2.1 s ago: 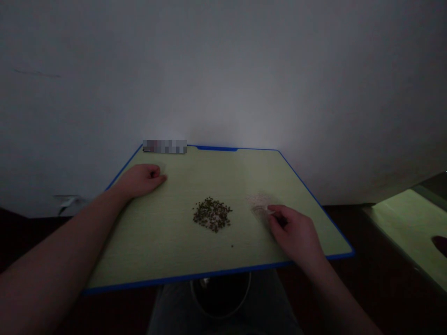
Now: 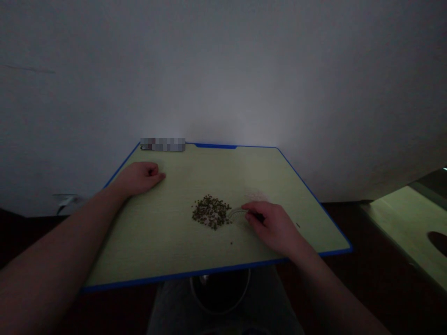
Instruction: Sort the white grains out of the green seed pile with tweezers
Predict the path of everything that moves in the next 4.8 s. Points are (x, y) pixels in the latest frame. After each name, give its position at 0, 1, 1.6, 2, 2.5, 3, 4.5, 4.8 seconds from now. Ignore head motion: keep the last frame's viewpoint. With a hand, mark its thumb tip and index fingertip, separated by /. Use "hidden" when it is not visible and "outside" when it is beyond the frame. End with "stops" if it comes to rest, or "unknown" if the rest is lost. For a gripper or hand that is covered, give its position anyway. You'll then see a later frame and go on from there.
clear plastic protractor: (237, 216) (241, 229) (238, 226) (225, 233) (225, 249) (236, 238) (239, 220) (248, 216)
right hand: (250, 214)/(240, 210) (257, 230)/(246, 225) (251, 225)/(241, 221) (238, 224)/(224, 223) (239, 242)/(224, 242) (250, 234)/(239, 230) (251, 222)/(243, 215) (259, 215)/(253, 207)

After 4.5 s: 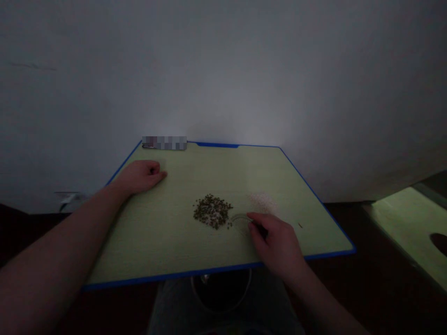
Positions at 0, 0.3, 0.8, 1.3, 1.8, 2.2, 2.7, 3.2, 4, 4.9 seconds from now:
clear plastic protractor: (240, 221) (249, 217) (249, 204) (266, 201) (257, 203) (258, 201) (258, 200) (256, 201) (246, 210) (243, 208)
left hand: (166, 174)/(152, 178) (166, 174)/(153, 178) (164, 175)/(151, 178) (163, 175)/(149, 179) (164, 175)/(151, 179) (164, 176)/(150, 179) (164, 175)/(150, 179) (163, 176)/(150, 179) (164, 170)/(150, 174) (170, 166)/(157, 170)
right hand: (253, 224)/(245, 216) (261, 216)/(255, 209) (259, 203)/(253, 197) (274, 198)/(271, 191) (266, 204)/(260, 197) (265, 201)/(260, 194) (266, 200)/(260, 193) (262, 201)/(257, 193) (257, 213)/(248, 206) (254, 209)/(245, 205)

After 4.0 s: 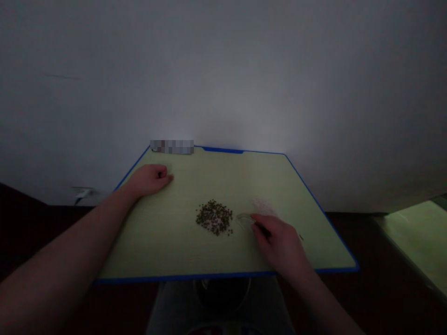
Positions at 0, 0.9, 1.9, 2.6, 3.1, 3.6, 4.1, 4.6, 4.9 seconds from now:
clear plastic protractor: (246, 221) (243, 219) (242, 214) (243, 214) (248, 212) (242, 212) (242, 213) (241, 213) (241, 210)
right hand: (256, 226)/(248, 217) (254, 221)/(245, 216) (251, 218)/(244, 212) (254, 219)/(245, 214) (257, 214)/(250, 209) (252, 214)/(245, 209) (252, 216)/(244, 211) (251, 215)/(243, 209) (250, 212)/(244, 206)

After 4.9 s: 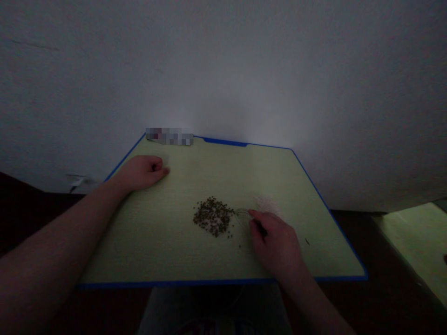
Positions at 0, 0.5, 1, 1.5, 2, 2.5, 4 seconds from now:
clear plastic protractor: (244, 218) (241, 222) (247, 223) (256, 221) (254, 220) (249, 217) (238, 234)
right hand: (255, 222)/(247, 213) (252, 227)/(243, 216) (260, 229)/(251, 221) (268, 225)/(260, 216) (265, 225)/(257, 215) (260, 219)/(253, 211) (252, 232)/(239, 227)

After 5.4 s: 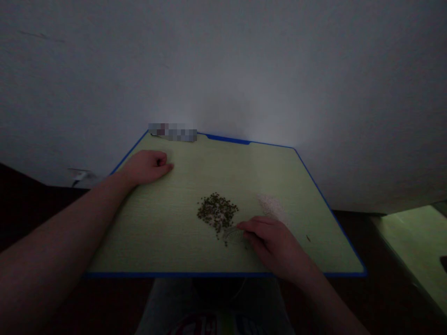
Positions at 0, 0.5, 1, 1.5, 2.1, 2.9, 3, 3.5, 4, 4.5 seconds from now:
clear plastic protractor: (234, 235) (238, 239) (243, 240) (247, 245) (251, 261) (232, 268) (231, 271) (240, 304) (242, 304) (270, 314)
left hand: (171, 166)/(160, 170) (172, 166)/(159, 169) (174, 153)/(168, 151) (180, 144)/(177, 133) (167, 174)/(156, 177) (165, 177)/(151, 181) (165, 177)/(150, 182) (168, 179)/(154, 184) stops
right hand: (248, 233)/(234, 229) (253, 236)/(238, 232) (262, 238)/(244, 233) (266, 244)/(248, 236) (268, 259)/(251, 249) (251, 265)/(234, 253) (247, 264)/(230, 255) (254, 293)/(235, 284) (256, 300)/(241, 290) outside/(277, 323)

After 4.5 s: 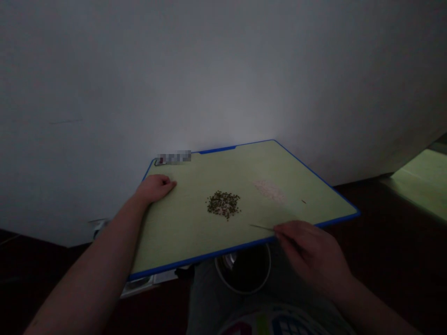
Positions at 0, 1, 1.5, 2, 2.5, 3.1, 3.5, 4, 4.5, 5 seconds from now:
clear plastic protractor: (264, 228) (252, 215) (251, 201) (255, 210) (246, 206) (242, 209) (256, 200) (241, 204) (252, 193) (254, 187)
right hand: (280, 237)/(269, 232) (271, 228)/(254, 219) (266, 206)/(252, 202) (268, 220)/(254, 211) (261, 219)/(247, 210) (253, 222)/(242, 214) (269, 213)/(257, 205) (249, 212)/(241, 206) (261, 202)/(252, 194) (263, 195)/(257, 191)

